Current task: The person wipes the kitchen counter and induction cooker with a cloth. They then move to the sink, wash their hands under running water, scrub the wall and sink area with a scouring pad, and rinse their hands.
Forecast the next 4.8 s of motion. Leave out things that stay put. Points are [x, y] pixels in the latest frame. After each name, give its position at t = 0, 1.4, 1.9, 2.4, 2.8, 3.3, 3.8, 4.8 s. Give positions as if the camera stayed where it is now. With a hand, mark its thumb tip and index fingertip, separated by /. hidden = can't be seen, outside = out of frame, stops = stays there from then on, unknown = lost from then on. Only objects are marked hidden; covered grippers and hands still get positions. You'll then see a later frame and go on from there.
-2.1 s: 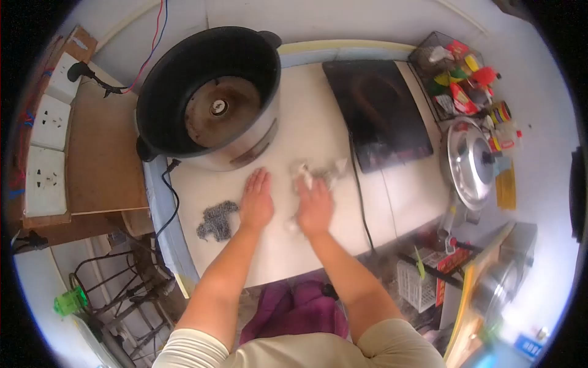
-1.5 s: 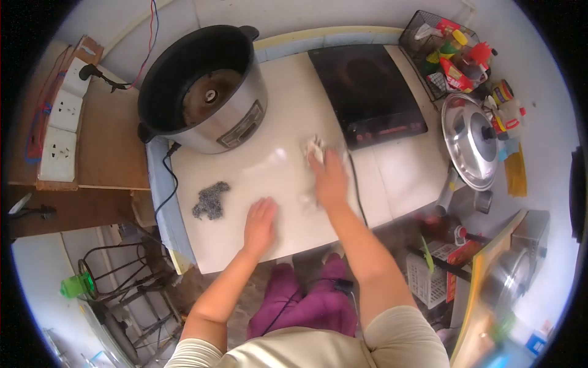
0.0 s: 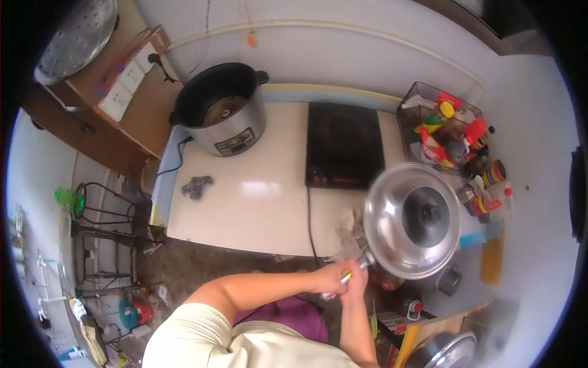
beige cleaning cloth: [350, 230] [350, 230] [372, 214] [436, 195] [411, 213] [454, 215] [448, 221] [398, 205]
steel pan with lid: [413, 221] [195, 198] stops
left hand: [344, 289]/[349, 283] [187, 273]/[175, 256] [342, 243]/[348, 231] [369, 222]/[373, 214] [379, 227]/[385, 220] [372, 225]/[376, 219] [382, 225]/[383, 220] [310, 207]/[308, 203]
right hand: [350, 261]/[353, 260] [269, 245]/[272, 238] [363, 223]/[360, 210] [433, 195]/[434, 185] [404, 223]/[404, 210] [449, 218]/[454, 209] [443, 229]/[443, 219] [411, 197]/[413, 189]

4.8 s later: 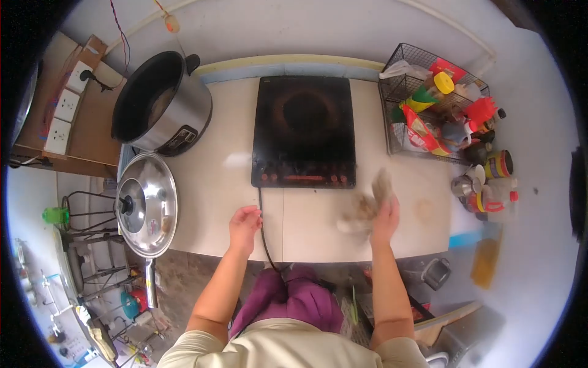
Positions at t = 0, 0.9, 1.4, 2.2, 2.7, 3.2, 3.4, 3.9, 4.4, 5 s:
beige cleaning cloth: [367, 208] [326, 165] [296, 133] [261, 98] [341, 96] [342, 80] [348, 110] [318, 190] [267, 245] [329, 168]
black induction cooker: [304, 132] [304, 132] [302, 128] [317, 119] [315, 125] [319, 128] [320, 127] [312, 145] [254, 197] [256, 197]
left hand: [256, 213]/[255, 207] [255, 192]/[253, 177] [254, 183]/[255, 172] [295, 172]/[266, 144] [301, 169]/[264, 133] [300, 166]/[265, 131] [300, 165]/[265, 130] [285, 195]/[248, 158] [240, 253]/[199, 228] [260, 171]/[242, 144]
right hand: [384, 201]/[390, 189] [344, 175]/[351, 159] [307, 142]/[306, 131] [264, 113]/[259, 102] [345, 105]/[352, 94] [350, 81]/[357, 72] [356, 116]/[370, 104] [327, 200]/[351, 187] [281, 253]/[295, 232] [325, 178]/[352, 160]

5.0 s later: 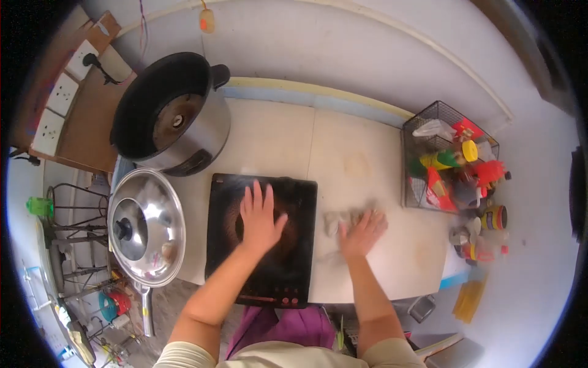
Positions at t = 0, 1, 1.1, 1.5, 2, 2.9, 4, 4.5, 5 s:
beige cleaning cloth: [351, 220] [348, 130] [323, 121] [268, 109] [325, 105] [307, 100] [361, 110] [350, 115] [374, 125]
left hand: [283, 217]/[268, 186] [275, 174]/[256, 127] stops
right hand: [342, 225]/[371, 211] [349, 128]/[360, 118] [320, 123]/[330, 111] [266, 119]/[266, 104] [323, 116]/[328, 99] [301, 92]/[298, 80] [337, 118]/[355, 101] [345, 118]/[357, 111] [374, 129]/[383, 122]

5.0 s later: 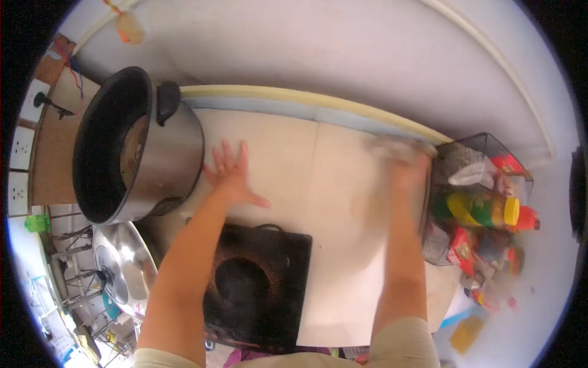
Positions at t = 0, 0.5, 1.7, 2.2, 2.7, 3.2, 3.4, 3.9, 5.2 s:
beige cleaning cloth: [397, 149] [311, 127] [247, 124] [383, 150] [330, 178] [360, 197] [393, 146] [410, 153] [337, 283]
right hand: [396, 154]/[408, 146] [310, 140]/[314, 123] [250, 147]/[238, 131] [365, 160]/[372, 139] [325, 194]/[318, 176] [357, 210]/[350, 194] [383, 160]/[385, 147] [392, 162]/[404, 146] [332, 301]/[329, 284]

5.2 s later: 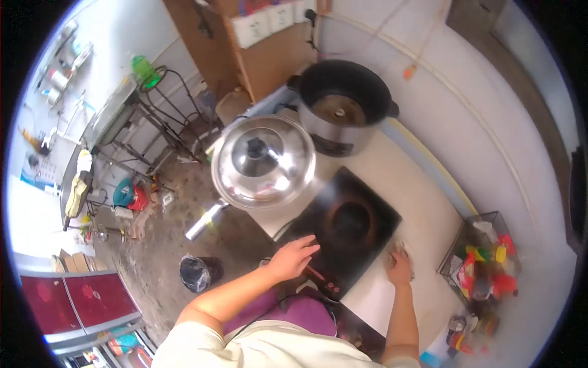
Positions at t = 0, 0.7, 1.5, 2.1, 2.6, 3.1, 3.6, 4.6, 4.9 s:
beige cleaning cloth: [400, 255] [380, 272] [380, 272] [380, 272] hidden hidden hidden hidden hidden
left hand: [309, 259]/[318, 247] [154, 230]/[155, 216] [149, 262]/[145, 250] [122, 277]/[119, 269] [101, 256]/[98, 250] [82, 234]/[80, 229] [83, 222]/[83, 218] [89, 202]/[89, 198] [86, 196]/[86, 191]
right hand: [390, 267]/[394, 254] [173, 225]/[169, 215] [158, 264]/[154, 256] unknown

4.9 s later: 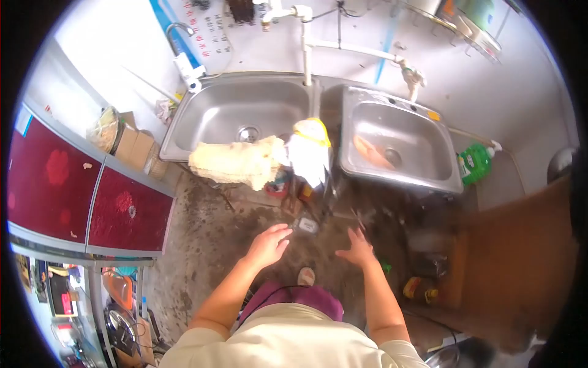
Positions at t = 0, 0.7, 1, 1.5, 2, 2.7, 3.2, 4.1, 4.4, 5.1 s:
left hand: [287, 242]/[290, 231] [202, 98]/[209, 99] [207, 72]/[213, 77] [214, 81]/[216, 85] [222, 89]/[231, 90] [220, 62]/[217, 73] [239, 88]/[236, 92] [252, 112]/[252, 112] [238, 86]/[244, 90] [229, 87]/[227, 93]
right hand: [339, 250]/[350, 234] [247, 106]/[245, 103] [228, 94]/[228, 95] [226, 97]/[225, 97] [225, 80]/[218, 83] [215, 80]/[217, 76] [215, 76]/[212, 83] [185, 92]/[184, 100] [217, 82]/[213, 84] [224, 102]/[225, 96]

